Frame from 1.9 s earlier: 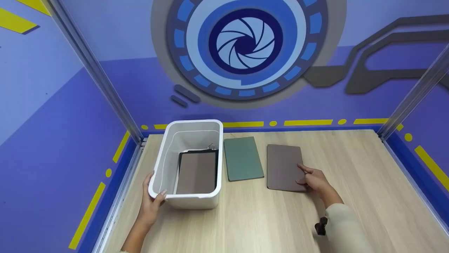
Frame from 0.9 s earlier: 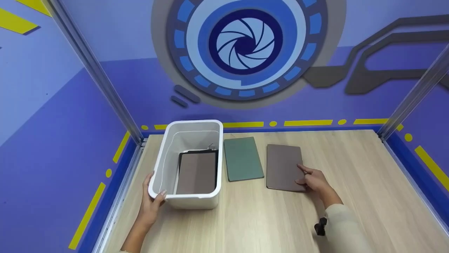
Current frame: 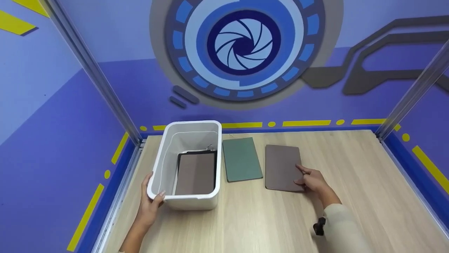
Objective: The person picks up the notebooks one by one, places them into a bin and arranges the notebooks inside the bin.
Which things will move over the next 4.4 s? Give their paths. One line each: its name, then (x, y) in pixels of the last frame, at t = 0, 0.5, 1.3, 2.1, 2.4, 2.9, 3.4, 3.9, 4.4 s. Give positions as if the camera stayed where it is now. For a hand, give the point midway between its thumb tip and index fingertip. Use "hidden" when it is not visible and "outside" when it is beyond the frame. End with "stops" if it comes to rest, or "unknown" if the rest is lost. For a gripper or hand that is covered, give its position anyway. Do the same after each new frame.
right hand: (298, 175) (298, 175) (299, 175) (300, 172) (301, 172) (301, 172) (302, 170) (303, 166) (304, 164)

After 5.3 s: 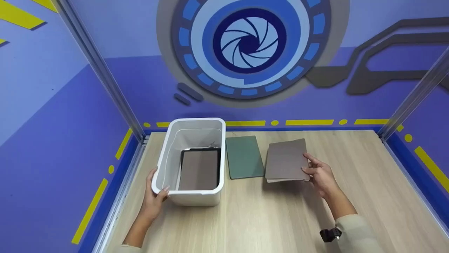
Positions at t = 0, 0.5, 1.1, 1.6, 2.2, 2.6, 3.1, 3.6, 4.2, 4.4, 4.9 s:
brown notebook: (287, 160) (285, 156) (281, 154) (276, 152) (269, 149) (262, 149) (252, 150) (242, 153) (225, 157) (219, 157) (201, 151)
right hand: (305, 162) (304, 159) (301, 158) (296, 155) (289, 152) (282, 151) (275, 151) (263, 152) (246, 154) (239, 154) (220, 149)

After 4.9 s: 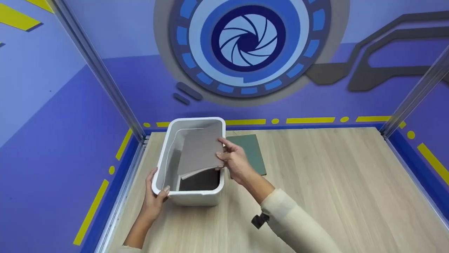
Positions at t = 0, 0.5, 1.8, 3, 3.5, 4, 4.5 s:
brown notebook: (201, 151) (198, 168) stops
right hand: (220, 148) (208, 158) (265, 160) (263, 166) (261, 167) (263, 167) (267, 168)

